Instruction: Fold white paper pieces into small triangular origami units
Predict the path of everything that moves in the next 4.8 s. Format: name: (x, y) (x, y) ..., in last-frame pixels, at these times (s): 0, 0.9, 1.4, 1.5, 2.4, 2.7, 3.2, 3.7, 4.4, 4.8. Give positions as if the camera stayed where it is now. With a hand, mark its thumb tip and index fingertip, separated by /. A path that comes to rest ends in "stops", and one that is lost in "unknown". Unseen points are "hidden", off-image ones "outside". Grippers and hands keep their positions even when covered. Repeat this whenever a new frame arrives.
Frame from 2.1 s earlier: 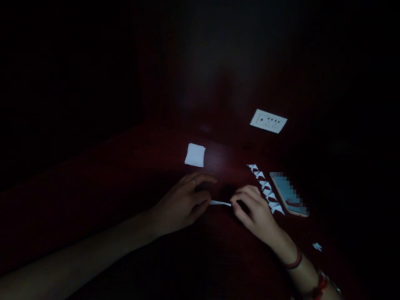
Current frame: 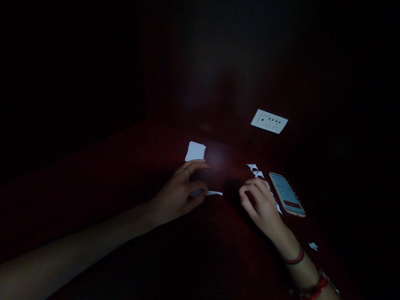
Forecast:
white paper folded into a triangle: (211, 193) (214, 201) (207, 215) (208, 216) (217, 213) stops
left hand: (204, 191)/(209, 194) (208, 198)/(216, 191) (209, 205)/(208, 207) (207, 205)/(210, 203) (210, 218)/(219, 212) (209, 220)/(219, 212) (209, 220)/(219, 211) (207, 220)/(219, 211) stops
right hand: (242, 195)/(238, 195) (237, 203)/(234, 206) (219, 206)/(214, 206) (218, 206)/(215, 208) (222, 205)/(220, 208) (224, 205)/(221, 210) (225, 206)/(222, 210) (226, 206)/(223, 210) (228, 209)/(228, 213) (225, 211)/(223, 212)

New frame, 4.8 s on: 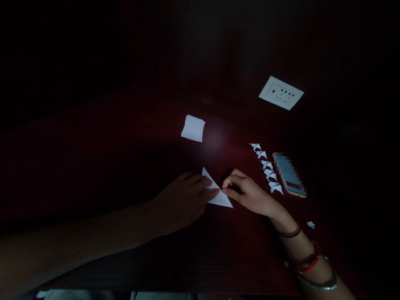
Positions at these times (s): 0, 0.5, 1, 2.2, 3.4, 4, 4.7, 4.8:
white paper folded into a triangle: (217, 193) (217, 193) (217, 193) (217, 193) (217, 193) (214, 186) (279, 207) (279, 207)
left hand: (205, 203)/(220, 194) (205, 202)/(220, 193) (204, 201)/(220, 192) (205, 202)/(220, 193) (205, 202)/(220, 193) (211, 198)/(222, 186) (286, 226)/(286, 218) (284, 223)/(284, 219)
right hand: (226, 191)/(224, 192) (225, 189)/(223, 192) (226, 189)/(224, 193) (228, 191)/(225, 196) (227, 190)/(223, 194) (258, 176)/(256, 181) (337, 226)/(328, 225) (341, 223)/(330, 222)

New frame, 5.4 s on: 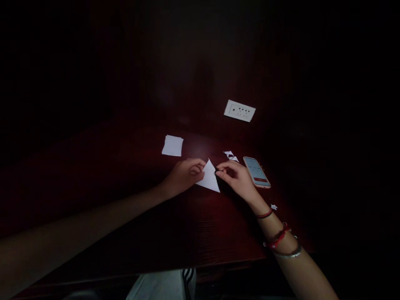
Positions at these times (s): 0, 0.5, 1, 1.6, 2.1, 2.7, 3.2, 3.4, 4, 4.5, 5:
white paper folded into a triangle: (209, 178) (189, 174) (187, 176) (189, 172) (192, 181) (197, 181) (195, 181) (196, 181) (192, 180) (190, 178) (191, 171)
left hand: (202, 173)/(207, 172) (186, 171)/(189, 167) (183, 174)/(187, 174) (176, 164)/(178, 169) (186, 175)/(187, 178) (181, 174)/(184, 175) (187, 179)/(192, 177) (187, 178)/(191, 179) (184, 176)/(186, 178) (182, 175)/(184, 176) (183, 178)/(186, 177)
right hand: (218, 174)/(217, 169) (196, 173)/(191, 174) (192, 176)/(188, 178) (206, 173)/(204, 176) (196, 179)/(194, 182) (202, 181)/(201, 184) (197, 181)/(196, 183) (196, 181)/(194, 183) (201, 181)/(201, 183) (197, 179)/(195, 179) (199, 181)/(194, 180)

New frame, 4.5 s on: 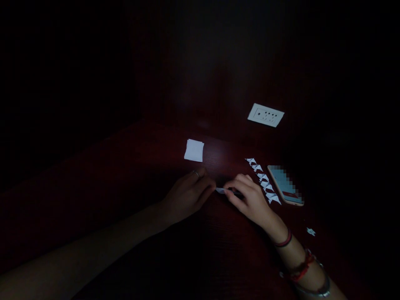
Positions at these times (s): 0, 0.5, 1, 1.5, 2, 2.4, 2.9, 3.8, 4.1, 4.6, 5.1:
white paper folded into a triangle: (221, 191) (223, 183) (219, 192) (219, 194) (221, 194) (222, 198) (220, 203) (218, 203) (218, 203) stops
left hand: (212, 186)/(214, 188) (215, 191)/(218, 190) (214, 191)/(217, 190) (217, 193)/(217, 195) (219, 191)/(220, 194) (217, 194)/(220, 198) (217, 198)/(217, 203) (219, 191)/(220, 198) (218, 192)/(221, 198) (219, 189)/(220, 195) (219, 190)/(220, 195)
right hand: (228, 192)/(225, 191) (231, 195)/(225, 193) (224, 199)/(220, 193) (223, 198)/(225, 198) (225, 193)/(221, 186) (225, 196)/(223, 198) (225, 199)/(222, 202) (225, 196)/(224, 196) (225, 197)/(222, 199) (230, 198)/(226, 203) (229, 197)/(225, 199)

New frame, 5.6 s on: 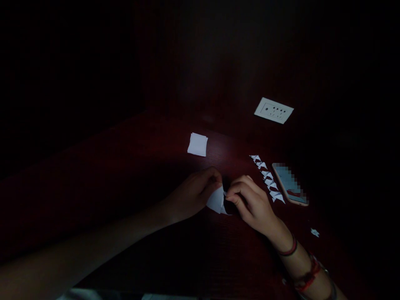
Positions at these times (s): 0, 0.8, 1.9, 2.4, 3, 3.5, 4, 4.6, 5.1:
white paper folded into a triangle: (216, 201) (220, 200) (220, 200) (220, 200) (208, 193) (208, 195) (212, 184) (214, 194) (215, 197)
thin white paper strip: hidden (230, 187) (238, 193) (234, 197) (228, 201) stops
left hand: (220, 182)/(221, 187) (223, 189)/(224, 191) (221, 184)/(220, 188) (221, 186)/(221, 190) (208, 214)/(216, 208) (205, 206)/(215, 200) (208, 188)/(214, 189) (216, 186)/(217, 185) (216, 184)/(214, 185)
right hand: (231, 197)/(228, 201) (228, 193)/(228, 179) (231, 196)/(229, 192) (229, 193)/(228, 196) (229, 198)/(223, 197) (223, 201)/(219, 198) (226, 192)/(220, 189) (229, 186)/(223, 186) (228, 190)/(225, 192)

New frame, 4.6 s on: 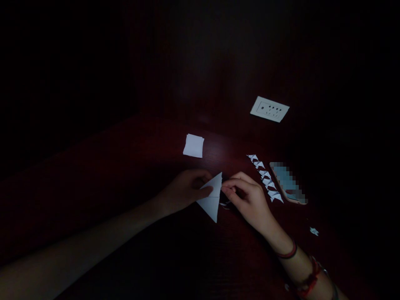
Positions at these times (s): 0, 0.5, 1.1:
white paper folded into a triangle: (212, 197) (212, 200) (210, 187)
left hand: (214, 189)/(214, 188) (213, 187)/(212, 188) (209, 180)/(204, 183)
right hand: (227, 189)/(221, 189) (226, 193)/(223, 195) (251, 173)/(250, 176)

